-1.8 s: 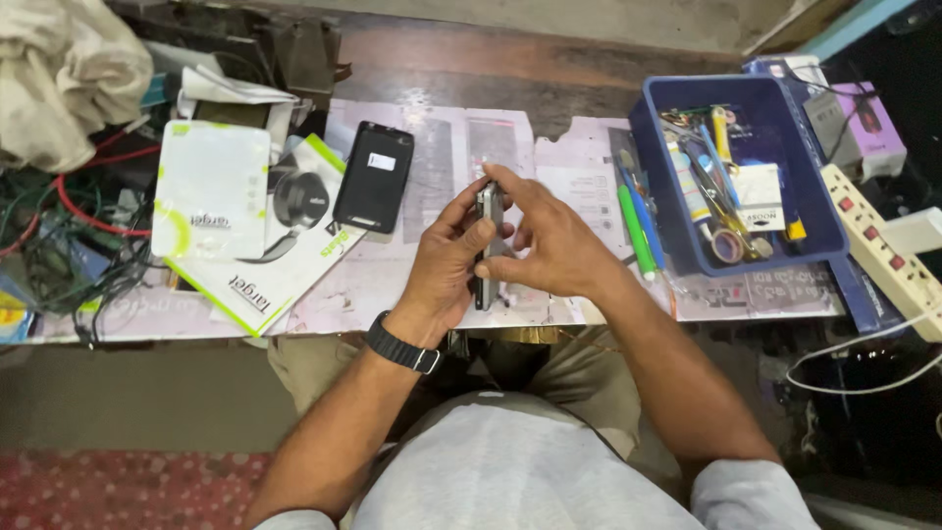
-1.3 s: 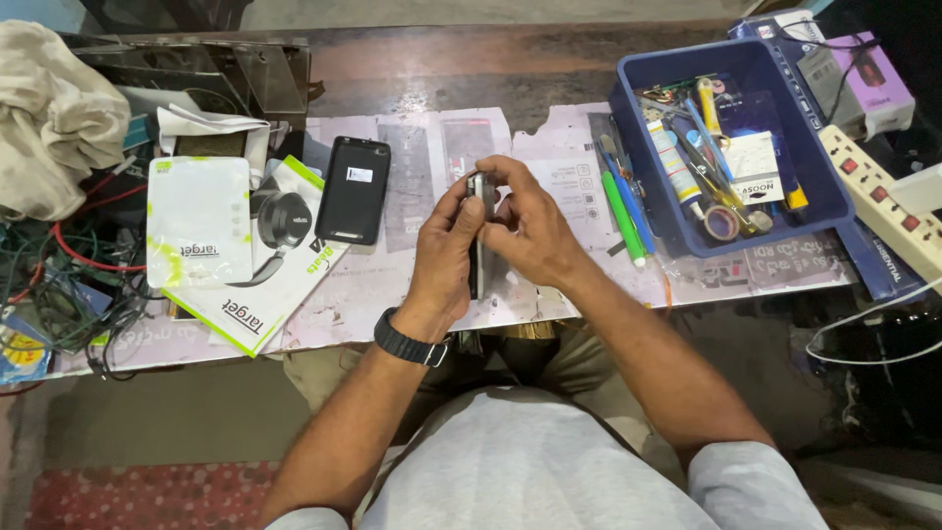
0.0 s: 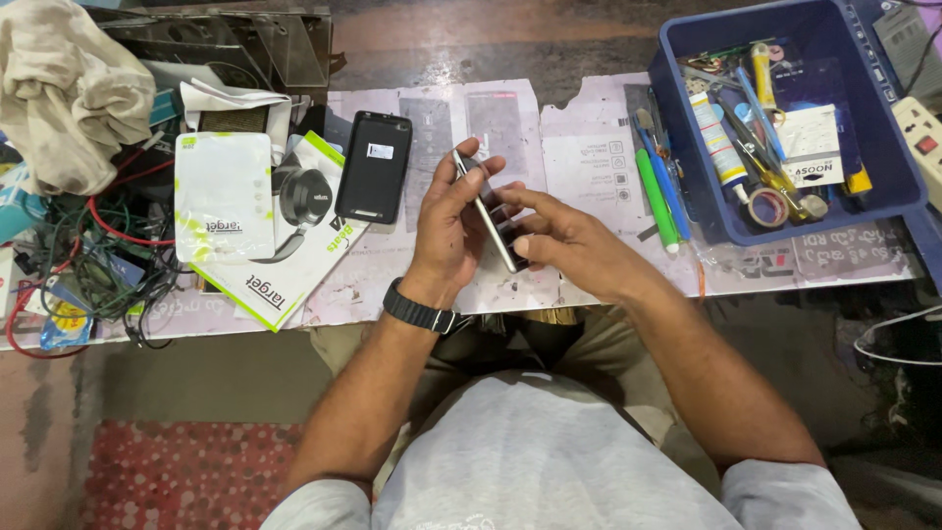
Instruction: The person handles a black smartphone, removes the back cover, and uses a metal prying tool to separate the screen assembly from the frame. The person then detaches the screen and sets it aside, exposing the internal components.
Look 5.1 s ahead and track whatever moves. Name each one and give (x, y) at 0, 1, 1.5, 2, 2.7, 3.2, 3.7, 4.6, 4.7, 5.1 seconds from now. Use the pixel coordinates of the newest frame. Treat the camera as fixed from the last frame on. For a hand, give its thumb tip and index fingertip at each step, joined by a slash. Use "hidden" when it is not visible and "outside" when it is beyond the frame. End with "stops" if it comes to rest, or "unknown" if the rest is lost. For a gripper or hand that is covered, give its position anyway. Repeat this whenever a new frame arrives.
black smartphone body: (493, 215) (511, 191) (513, 190) (515, 185) (521, 175) (522, 175) (519, 173) (507, 195) (509, 196) (517, 193)
silver phone back cover: (484, 212) (500, 190) (502, 189) (503, 184) (510, 170) (511, 168) (508, 164) (495, 192) (492, 192) (486, 195)
left hand: (473, 175)/(473, 144) (497, 188)/(501, 131) (503, 213)/(513, 160) (489, 214)/(510, 171) (490, 227)/(494, 182) (493, 221)/(496, 176) (483, 215)/(487, 175) (491, 204)/(504, 188) (485, 203)/(503, 183) (477, 210)/(503, 178)
right hand: (518, 251)/(500, 195) (508, 265)/(514, 135) (507, 261)/(527, 131) (510, 258)/(522, 129) (504, 239)/(520, 133) (506, 234)/(525, 130) (500, 233)/(531, 124) (504, 270)/(527, 140) stops

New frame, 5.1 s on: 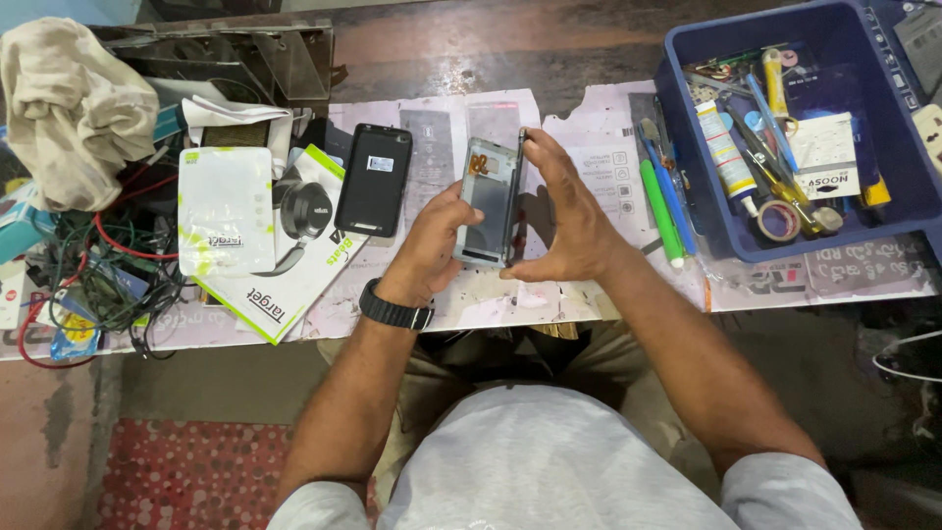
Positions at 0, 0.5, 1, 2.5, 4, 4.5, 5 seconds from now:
black smartphone body: (517, 200) (529, 197) (540, 195) (539, 203) (523, 202) (557, 216) (566, 204)
silver phone back cover: (487, 202) (488, 207) (484, 209) (380, 172) (372, 167) stops
left hand: (477, 217)/(505, 184) (476, 219)/(492, 194) (470, 219)/(486, 197) (355, 172)/(342, 164) (502, 221)/(507, 191) (521, 209)/(522, 213) (549, 186)/(550, 169)
right hand: (507, 276)/(532, 147) (516, 268)/(531, 158) (524, 272)/(555, 158) (539, 281)/(550, 165) (545, 224)/(566, 128) (574, 194)/(542, 158) (584, 181)/(562, 145)

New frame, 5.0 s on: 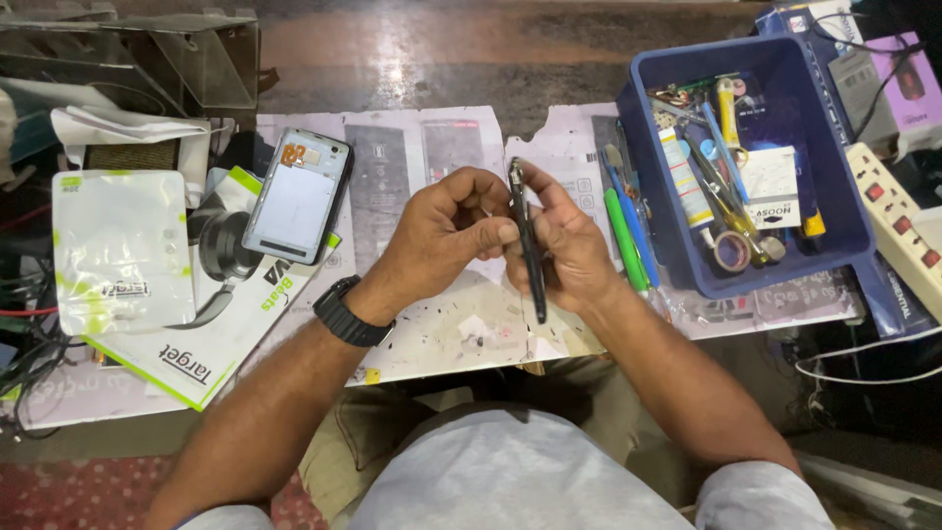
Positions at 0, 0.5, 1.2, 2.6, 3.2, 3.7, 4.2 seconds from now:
black smartphone body: (527, 240) (514, 211) (521, 227) (505, 234) (502, 238) stops
left hand: (513, 226)/(512, 203) (492, 225)/(494, 199) (484, 231)/(509, 211) (483, 217)/(478, 208) (478, 209)/(476, 212) stops
right hand: (546, 216)/(518, 171) (525, 238)/(524, 224) (518, 253)/(532, 230) (505, 273)/(506, 242) (506, 275)/(509, 246) stops

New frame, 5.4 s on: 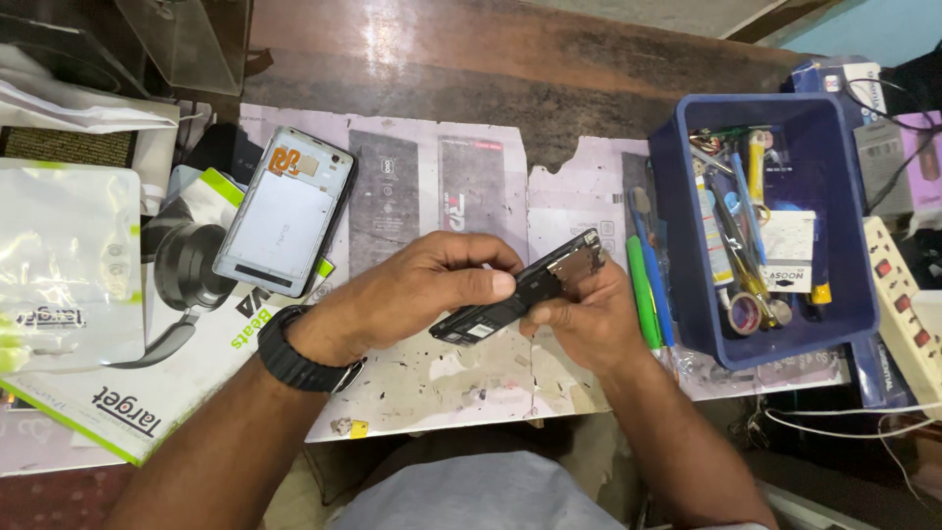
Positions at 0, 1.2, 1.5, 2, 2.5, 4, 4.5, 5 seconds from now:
black smartphone body: (518, 289) (532, 299) (533, 296) (530, 282) (488, 268) (511, 286) (514, 285) (506, 283)
left hand: (505, 286)/(525, 288) (523, 337)/(523, 296) (527, 334)/(521, 295) (531, 302)/(530, 283) (470, 310)/(497, 274) (485, 304)/(504, 278) (493, 307)/(510, 277) (485, 300)/(499, 276)
right hand: (535, 314)/(535, 289) (555, 302)/(550, 260) (551, 296)/(547, 257) (543, 287)/(543, 256) (542, 289)/(571, 253) (712, 367)/(726, 361) (575, 381)/(588, 373) (756, 294)/(774, 273)

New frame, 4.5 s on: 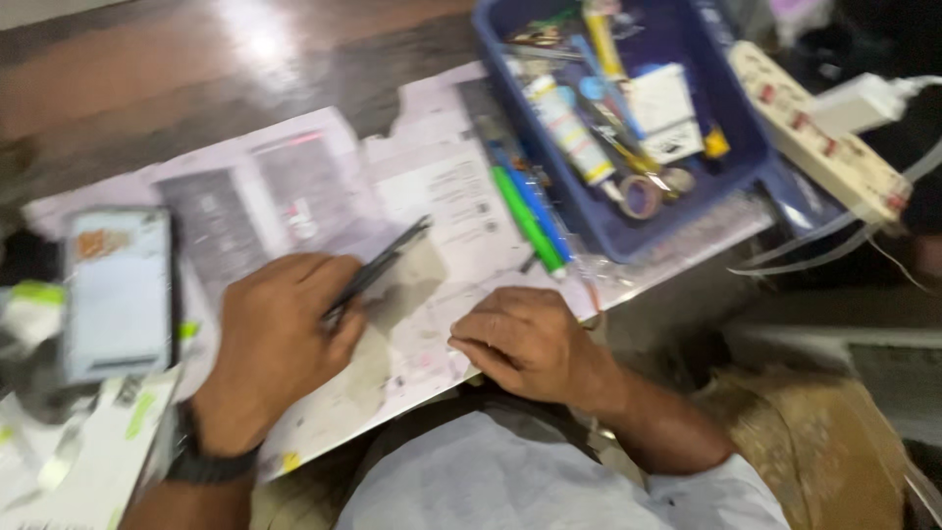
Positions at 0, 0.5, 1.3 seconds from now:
white and yellow glue tube: (570, 132) (570, 132) (658, 181)
right hand: (462, 341)/(465, 330) (624, 178)/(633, 150) (672, 223)/(613, 183)

